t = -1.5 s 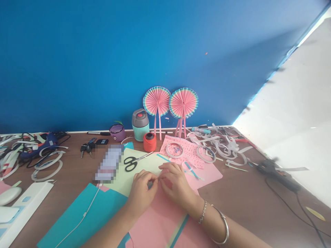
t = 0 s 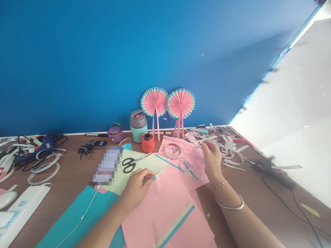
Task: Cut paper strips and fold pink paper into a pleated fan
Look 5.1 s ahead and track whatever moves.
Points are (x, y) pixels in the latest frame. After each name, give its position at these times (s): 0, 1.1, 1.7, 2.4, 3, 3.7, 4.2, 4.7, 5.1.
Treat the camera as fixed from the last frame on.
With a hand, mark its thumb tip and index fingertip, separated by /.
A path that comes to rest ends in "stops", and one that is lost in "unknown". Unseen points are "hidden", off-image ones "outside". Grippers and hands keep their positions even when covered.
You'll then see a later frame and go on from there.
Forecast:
pink paper sheet with striped edges: (161, 212) (162, 203) (156, 207) (159, 206) (157, 207) (158, 209) stops
short blue paper strip: (190, 170) (190, 170) (190, 170) (190, 170) (190, 170) (199, 175) (194, 178) (187, 171) (165, 175)
white tape backing strip: (199, 147) (165, 171) (166, 172) (165, 172) hidden hidden hidden hidden hidden
left hand: (150, 180)/(154, 179) (149, 181)/(157, 178) (145, 184)/(157, 181) (150, 188)/(161, 194) (151, 189)/(157, 198) (150, 186)/(158, 193) (152, 190)/(160, 198) stops
right hand: (203, 144)/(202, 144) (176, 166)/(172, 167) (179, 177)/(174, 176) (181, 166)/(179, 166) (204, 153)/(198, 152) (207, 182)/(198, 182) (186, 172)/(183, 173) (190, 173)/(186, 175) (168, 176)/(159, 174)

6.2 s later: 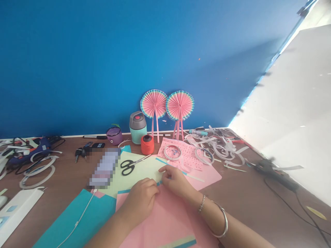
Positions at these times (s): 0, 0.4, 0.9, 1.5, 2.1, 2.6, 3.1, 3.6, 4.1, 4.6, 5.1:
left hand: (150, 193)/(159, 200) (156, 184)/(159, 184) (152, 181)/(153, 190) (154, 189)/(157, 200) (154, 189)/(157, 200) (154, 189)/(157, 200) (154, 188)/(157, 198) (151, 189)/(160, 194) (151, 191)/(161, 192) (151, 191)/(158, 197) (151, 191)/(158, 198)
right hand: (166, 181)/(159, 174) (166, 176)/(161, 172) (166, 177)/(165, 182) (170, 178)/(173, 181) stops

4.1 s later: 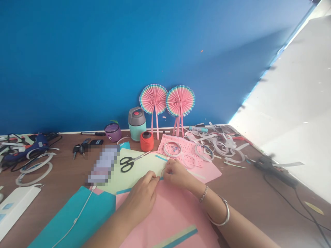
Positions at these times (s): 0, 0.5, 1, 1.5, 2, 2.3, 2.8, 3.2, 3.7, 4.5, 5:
left hand: (151, 188)/(161, 188) (151, 188)/(157, 194) (151, 188)/(158, 195) (151, 188)/(158, 194) (151, 188)/(158, 193) (151, 188)/(158, 194) (152, 188)/(161, 188) (150, 190)/(160, 190) stops
right hand: (168, 175)/(169, 179) (169, 175)/(173, 177) (168, 175)/(171, 177) (168, 175)/(170, 178) (168, 175)/(171, 177) (168, 175)/(171, 178) (167, 175)/(170, 177) (168, 175)/(170, 178) (171, 175)/(174, 177) stops

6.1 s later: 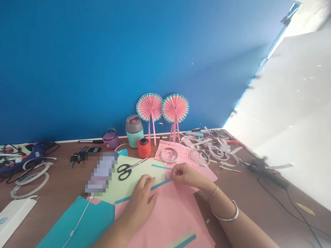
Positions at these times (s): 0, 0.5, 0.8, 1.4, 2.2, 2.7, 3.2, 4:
pink paper sheet with striped edges: (157, 215) (158, 211) (157, 212) (157, 212) (155, 207) (155, 217) (154, 218) (157, 218)
short blue paper strip: (162, 183) (162, 181) (165, 179) (163, 180) (159, 175) (164, 182) (163, 183) hidden
pale green paper strip: (191, 183) (191, 183) (191, 183) (191, 183) (191, 183) (191, 183) (185, 188) (174, 198)
left hand: (152, 192)/(157, 182) (150, 187)/(152, 191) (150, 187)/(153, 191) (149, 187)/(152, 191) (147, 183)/(149, 179) (153, 186)/(153, 193) (152, 189)/(149, 196) (157, 187)/(156, 194)
right hand: (176, 178)/(176, 181) (171, 179)/(169, 180) (171, 169)/(171, 177) (174, 176)/(174, 181) (185, 152)/(184, 160) (187, 154)/(184, 152) (190, 183)/(190, 185) (163, 188)/(160, 188)

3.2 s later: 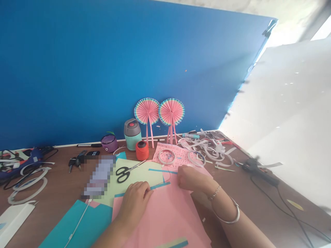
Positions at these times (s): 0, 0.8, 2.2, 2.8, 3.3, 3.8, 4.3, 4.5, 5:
pink paper sheet with striped edges: (152, 218) (155, 218) (155, 218) (158, 211) (153, 213) stops
pale green paper strip: (180, 189) (170, 197) (155, 194) (156, 191) (136, 190) (134, 193) stops
left hand: (150, 190)/(147, 198) (155, 188)/(154, 195) (147, 198)/(146, 202) (145, 194)/(144, 200) (125, 194)/(123, 199) (119, 200)/(119, 203) (116, 202)/(115, 203) (116, 202)/(115, 199) (117, 199)/(118, 199)
right hand: (187, 184)/(187, 186) (160, 189)/(158, 189) (166, 192)/(164, 191) (169, 190)/(166, 191) (152, 188)/(150, 190) (150, 189)/(151, 191) (150, 187)/(148, 189) stops

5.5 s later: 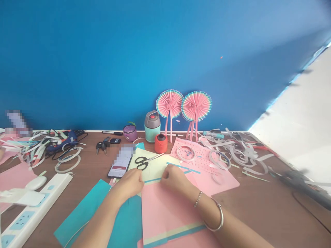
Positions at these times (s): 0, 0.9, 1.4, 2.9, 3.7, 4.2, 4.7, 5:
pink paper sheet with striped edges: (169, 206) (169, 206) (169, 206) (169, 206) (169, 206) (169, 206) (172, 203) (175, 208)
left hand: (136, 184)/(139, 185) (150, 183)/(143, 179) (150, 182)/(142, 180) (148, 181)/(146, 179) (167, 188)/(172, 188) (175, 203)/(181, 200) (179, 216)/(187, 210) (179, 204)/(185, 207)

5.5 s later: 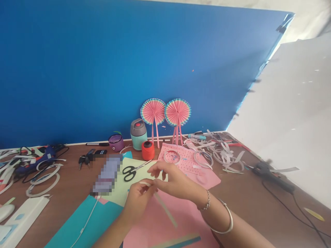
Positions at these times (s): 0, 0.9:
pale green paper strip: (165, 209) (155, 183)
left hand: (157, 183)/(158, 189) (151, 177)/(146, 188)
right hand: (156, 183)/(149, 175) (163, 182)/(158, 183)

